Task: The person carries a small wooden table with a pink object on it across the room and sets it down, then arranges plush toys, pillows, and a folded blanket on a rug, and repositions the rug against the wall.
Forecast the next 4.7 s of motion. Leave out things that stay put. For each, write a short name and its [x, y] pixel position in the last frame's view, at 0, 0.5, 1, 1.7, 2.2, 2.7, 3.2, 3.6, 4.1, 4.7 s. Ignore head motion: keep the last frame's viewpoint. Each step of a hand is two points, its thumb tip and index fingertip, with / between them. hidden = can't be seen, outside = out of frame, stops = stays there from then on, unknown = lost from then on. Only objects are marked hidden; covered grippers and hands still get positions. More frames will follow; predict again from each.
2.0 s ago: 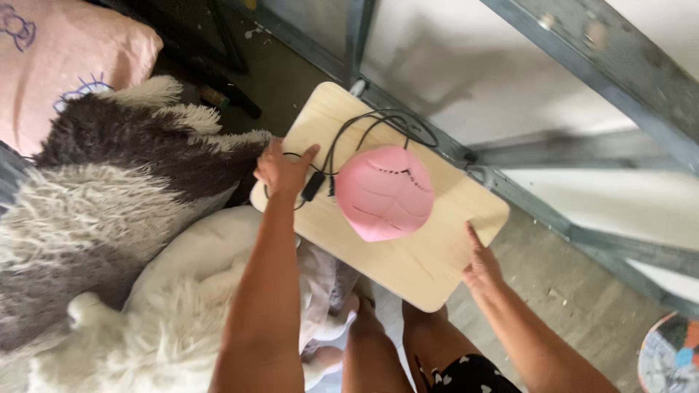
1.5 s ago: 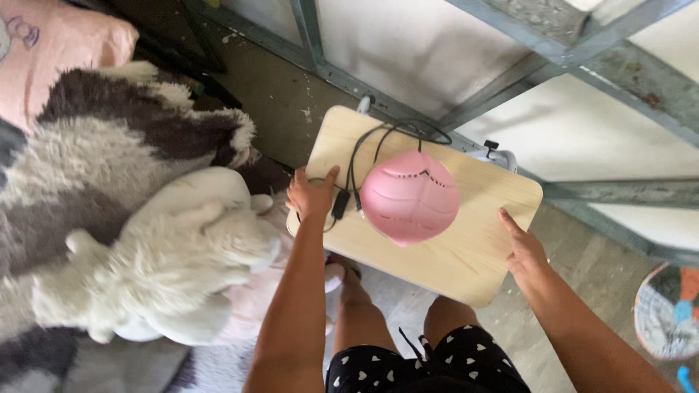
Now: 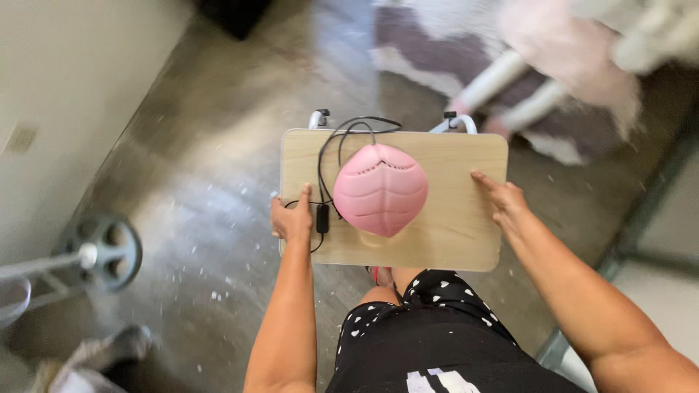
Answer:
small wooden table: [393, 200] [244, 148] [166, 90] [117, 39] [117, 33] [131, 38] [122, 34] stops
pink device with black cord: [380, 190] [226, 149] [148, 97] [105, 42] [106, 36] [123, 40] [114, 36] [96, 22] [108, 33] [224, 95]
left hand: [310, 186]/[284, 196] [173, 185]/[169, 207] [112, 141]/[113, 169] [74, 81]/[83, 106] [75, 73]/[83, 100] [88, 75]/[98, 102] [79, 68]/[86, 97] [59, 35]/[80, 55] [79, 53]/[105, 61] [206, 117]/[216, 128]
right hand: [473, 172]/[484, 176] [277, 72]/[298, 72] [177, 17]/[200, 19] outside outside outside outside outside outside/[110, 3] [219, 60]/[223, 68]

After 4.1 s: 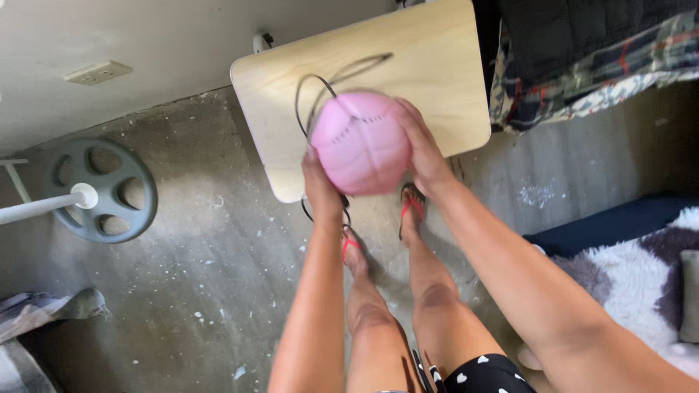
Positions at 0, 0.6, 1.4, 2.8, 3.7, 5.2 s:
pink device with black cord: [362, 143] [404, 259] [362, 145] [358, 114] hidden hidden
gray square pillow: [690, 297] [690, 297] [690, 297] [690, 297] [690, 297] outside
left hand: [308, 147]/[317, 140] [367, 263]/[358, 254] [335, 127]/[335, 126] [339, 94]/[325, 88] [593, 278]/[580, 257] outside
right hand: [401, 112]/[392, 99] [440, 243]/[428, 229] [383, 116]/[370, 113] [367, 91]/[373, 72] [572, 268]/[563, 250] outside

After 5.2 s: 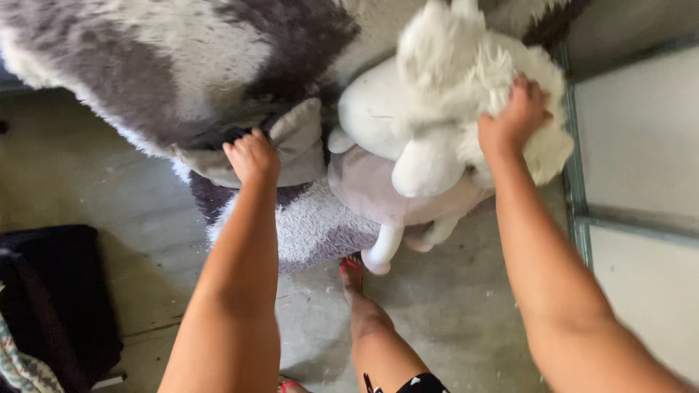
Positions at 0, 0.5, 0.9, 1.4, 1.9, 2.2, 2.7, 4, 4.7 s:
gray square pillow: [268, 153] [167, 251] outside outside outside outside outside stops
shaggy white plush animal: [481, 87] [216, 248] outside outside outside outside outside hidden hidden
left hand: [277, 139]/[260, 136] [157, 288]/[169, 273] outside outside outside outside outside [93, 349]/[109, 314] [378, 193]/[374, 175]
right hand: [489, 110]/[515, 74] [224, 312]/[191, 268] outside outside outside outside outside [106, 329]/[94, 296] [398, 189]/[426, 187]

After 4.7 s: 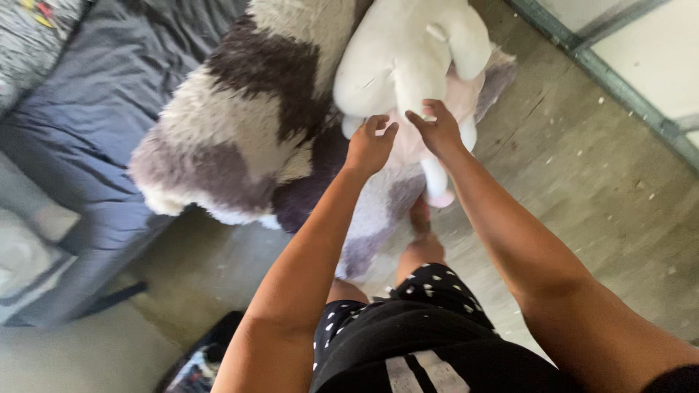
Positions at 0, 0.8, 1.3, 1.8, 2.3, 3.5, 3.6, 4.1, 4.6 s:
large white bunny plush in pink dress: [413, 71] [400, 62] [349, 165] outside outside [311, 347] stops
folded shaggy zigzag rug seat: [284, 120] [284, 120] [284, 120] [284, 120] [284, 120] [284, 120] [284, 120] [284, 120] [363, 106]
left hand: [395, 125]/[385, 118] [377, 122]/[363, 109] [327, 239]/[266, 245] outside outside outside outside [167, 223]/[155, 201] [233, 104]/[226, 80]
right hand: [406, 114]/[424, 101] [399, 65]/[397, 60] [312, 216]/[293, 210] outside outside outside outside [189, 210]/[180, 184] [230, 109]/[221, 75]

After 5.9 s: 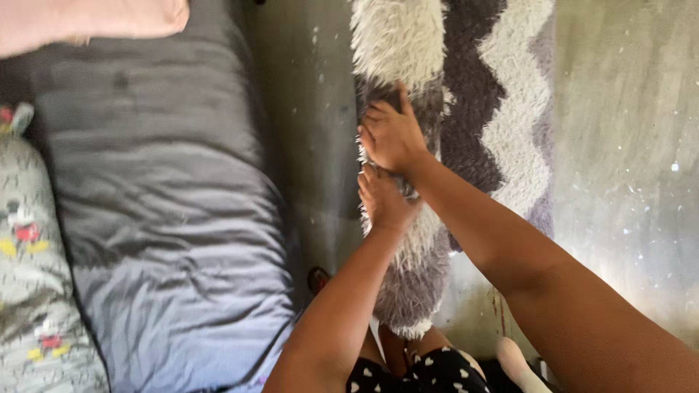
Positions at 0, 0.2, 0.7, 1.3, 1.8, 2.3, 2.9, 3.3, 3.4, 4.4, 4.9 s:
folded shaggy zigzag rug seat: [448, 126] [493, 100] outside outside outside outside outside outside outside outside outside
left hand: [426, 193]/[378, 163] [451, 158]/[411, 121] [501, 50]/outside outside outside outside outside outside outside outside outside
right hand: [361, 126]/[367, 122] [403, 81]/[409, 79] outside outside [497, 12]/[506, 26] [451, 23]/[459, 50] outside/[407, 4] outside outside outside outside

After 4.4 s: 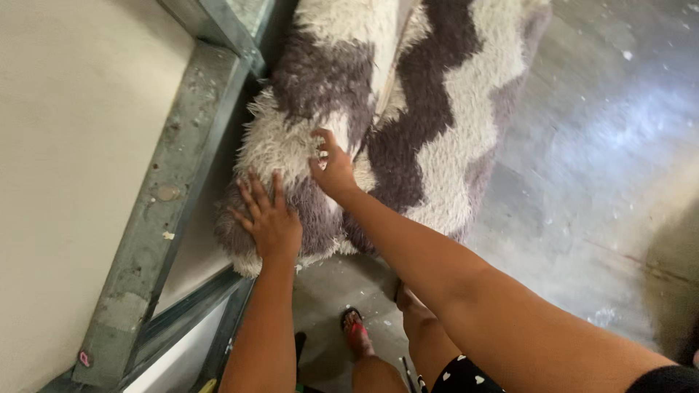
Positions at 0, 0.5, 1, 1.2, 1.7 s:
left hand: [292, 205]/[276, 172] [274, 193]/[268, 163] [339, 136]/[336, 119] [397, 138]/[408, 169] [428, 142]/[413, 202]
right hand: [309, 160]/[313, 132] [276, 164]/[291, 112] [370, 117]/[369, 111] [517, 104]/[498, 162] [630, 134]/[554, 207]

